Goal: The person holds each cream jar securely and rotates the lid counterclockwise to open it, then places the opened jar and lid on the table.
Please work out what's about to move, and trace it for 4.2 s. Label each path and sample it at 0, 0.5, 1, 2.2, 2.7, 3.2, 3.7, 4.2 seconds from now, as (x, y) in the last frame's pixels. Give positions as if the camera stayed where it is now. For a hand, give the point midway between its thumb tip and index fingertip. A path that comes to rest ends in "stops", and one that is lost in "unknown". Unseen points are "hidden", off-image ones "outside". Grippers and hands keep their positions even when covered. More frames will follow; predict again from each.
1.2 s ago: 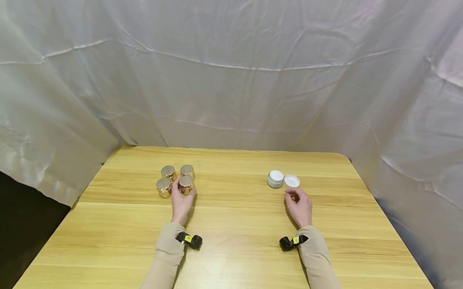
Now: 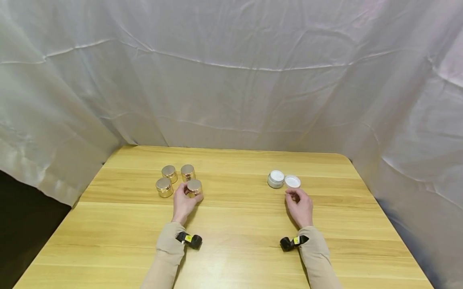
gold cream jar: (194, 190) (201, 192) (211, 197) (202, 186) (218, 189) (231, 196) (234, 198) (234, 201)
gold jar lid with white lining: (194, 185) (201, 187) (211, 192) (206, 178) (221, 183) (235, 190) (238, 193) (238, 195)
left hand: (198, 190) (205, 192) (215, 198) (205, 186) (215, 188) (229, 193) (232, 193) (235, 196)
right hand: (288, 193) (288, 193) (288, 193) (288, 193) (288, 193) (287, 193) (269, 191) (242, 192)

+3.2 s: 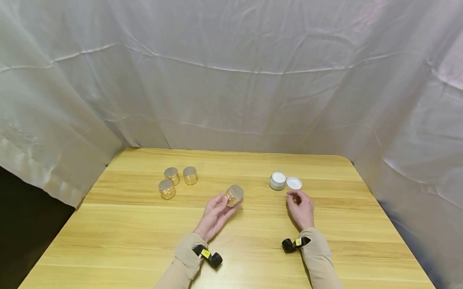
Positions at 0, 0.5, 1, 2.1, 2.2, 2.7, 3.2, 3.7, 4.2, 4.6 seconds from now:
gold jar lid with white lining: (237, 192) (240, 194) (240, 196) (241, 200) stops
right hand: (289, 194) (270, 192) (244, 194) (238, 200) stops

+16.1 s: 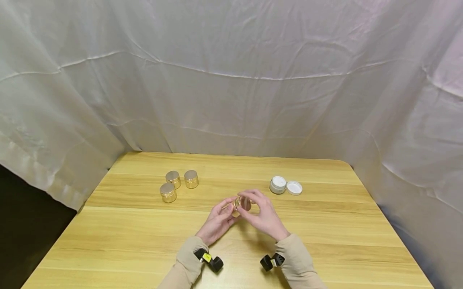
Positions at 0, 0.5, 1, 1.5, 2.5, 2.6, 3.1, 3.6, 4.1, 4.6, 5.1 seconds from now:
gold jar lid with white lining: (245, 203) (245, 203) (245, 203) (244, 204) (250, 197) (250, 197) (253, 197) (257, 199) (258, 200) (256, 195) (255, 189)
right hand: (239, 202) (240, 201) (240, 202) (240, 203) (249, 194) (250, 193) (255, 192) (259, 197) (258, 199) (258, 195) (256, 190)

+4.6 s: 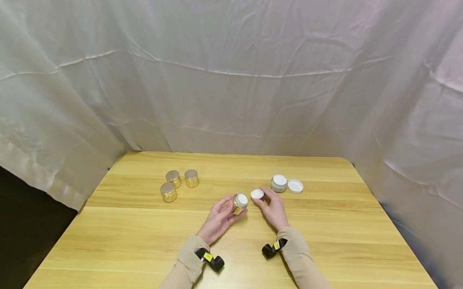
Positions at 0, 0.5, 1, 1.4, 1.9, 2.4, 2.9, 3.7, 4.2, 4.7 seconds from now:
gold cream jar: (240, 204) (240, 204) (240, 204) (240, 204) (232, 202) (230, 199) (237, 189) (241, 182) stops
gold jar lid with white lining: (257, 194) (256, 188) (255, 184) stops
left hand: (238, 199) (238, 199) (238, 199) (238, 199) (239, 205) (236, 199) (241, 188) (244, 181) (241, 181) (230, 180)
right hand: (258, 194) (257, 189) (256, 184) (256, 185) (261, 194) stops

